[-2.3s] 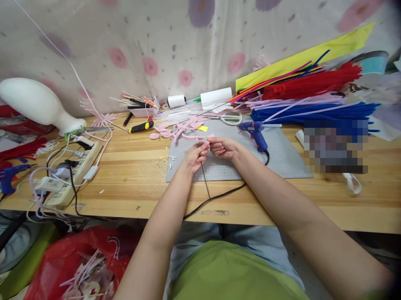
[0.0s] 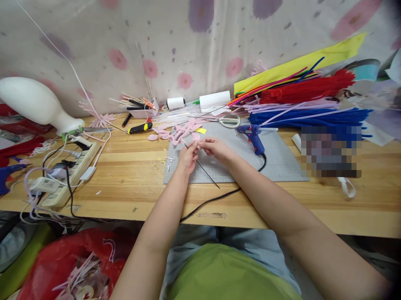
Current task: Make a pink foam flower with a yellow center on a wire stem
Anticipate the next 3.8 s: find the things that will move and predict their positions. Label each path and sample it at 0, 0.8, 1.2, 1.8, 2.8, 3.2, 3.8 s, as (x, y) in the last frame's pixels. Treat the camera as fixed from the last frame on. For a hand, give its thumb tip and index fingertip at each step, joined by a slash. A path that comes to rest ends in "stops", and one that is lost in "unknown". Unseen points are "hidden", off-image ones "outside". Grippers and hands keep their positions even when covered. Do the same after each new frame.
pink flower on a wire stem: (195, 144) (192, 141) (192, 140) (187, 138) stops
blue hot glue gun: (253, 136) (253, 136) (253, 136) (253, 136) (222, 142) stops
left hand: (201, 140)/(199, 142) (197, 139)/(196, 143) (198, 140)/(196, 142) (191, 138)/(191, 138) (195, 141)/(195, 141) stops
right hand: (197, 144)/(204, 148) (194, 144)/(197, 150) (196, 145)/(199, 151) (253, 150)/(266, 155) (212, 148)/(215, 149) stops

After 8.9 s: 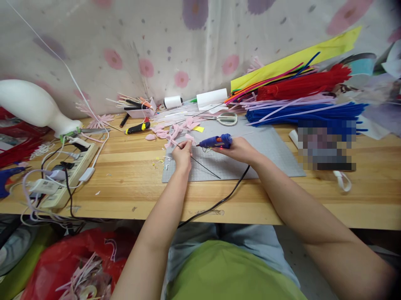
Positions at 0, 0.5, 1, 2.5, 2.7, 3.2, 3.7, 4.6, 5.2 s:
pink flower on a wire stem: (188, 139) (189, 141) (192, 140) (190, 125) (190, 130) (192, 132) (194, 135) (198, 138) (202, 138)
left hand: (190, 140)/(190, 142) (190, 140)/(189, 142) (196, 138)/(190, 141) (187, 127)/(186, 125) (190, 135)/(188, 132) (192, 137)/(192, 135) (194, 140)/(194, 136) (194, 141)/(198, 138) (200, 141)/(202, 140)

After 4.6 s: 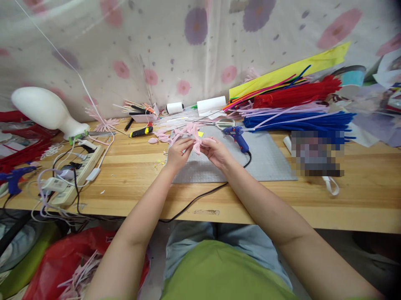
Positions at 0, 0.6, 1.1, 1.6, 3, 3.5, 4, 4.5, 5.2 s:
pink flower on a wire stem: (197, 142) (201, 143) (201, 140) (191, 125) (199, 134) (198, 133) (196, 136) (198, 134) (199, 132)
left hand: (193, 145)/(197, 142) (199, 145)/(201, 144) (200, 140)/(202, 139) (192, 123)/(198, 124) (198, 137)/(201, 137) (197, 137)/(197, 137) (196, 139)/(199, 137) (194, 136)/(202, 135) (197, 134)/(199, 135)
right hand: (202, 141)/(207, 141) (203, 140)/(205, 140) (205, 134)/(205, 134) (195, 129)/(198, 135) (195, 140)/(200, 148) (197, 143)/(197, 146) (200, 136)/(206, 140) (198, 133)/(204, 136) (195, 135)/(200, 140)

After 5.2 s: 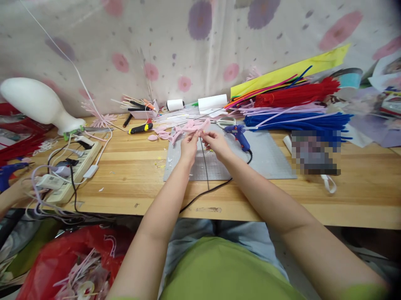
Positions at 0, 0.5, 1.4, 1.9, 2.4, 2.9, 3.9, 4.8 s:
pink flower on a wire stem: (201, 129) (200, 130) (198, 130) (200, 131) (199, 133) (197, 133) (190, 128) (200, 150)
left hand: (199, 131)/(200, 132) (203, 133)/(202, 134) (200, 128)/(204, 131) (200, 135)/(206, 134) (200, 135)/(200, 136) (199, 134)/(201, 137) (190, 130)/(186, 134) (201, 153)/(199, 150)
right hand: (198, 133)/(202, 138) (199, 137)/(204, 138) (197, 138)/(202, 140) (201, 141)/(202, 142) (199, 141)/(202, 143) (197, 138)/(202, 141) (207, 141)/(209, 143) (200, 143)/(203, 144)

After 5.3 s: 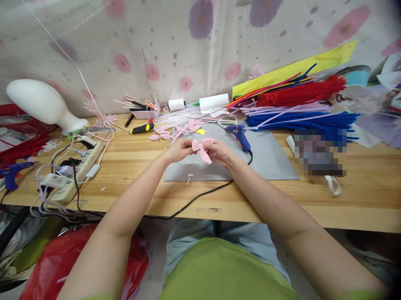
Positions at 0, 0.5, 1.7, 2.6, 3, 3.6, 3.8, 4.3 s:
pink flower on a wire stem: (202, 149) (200, 147) (201, 145) (187, 138) (184, 143) (195, 140) (199, 144) (202, 143)
left hand: (201, 152)/(198, 152) (200, 149)/(196, 151) (200, 146)/(195, 150) (185, 143)/(184, 149) (186, 146)/(187, 149) (193, 142)/(192, 149) (197, 144)/(193, 151) (200, 147)/(199, 147)
right hand: (200, 143)/(204, 146) (198, 138)/(202, 144) (204, 134)/(204, 146) unknown

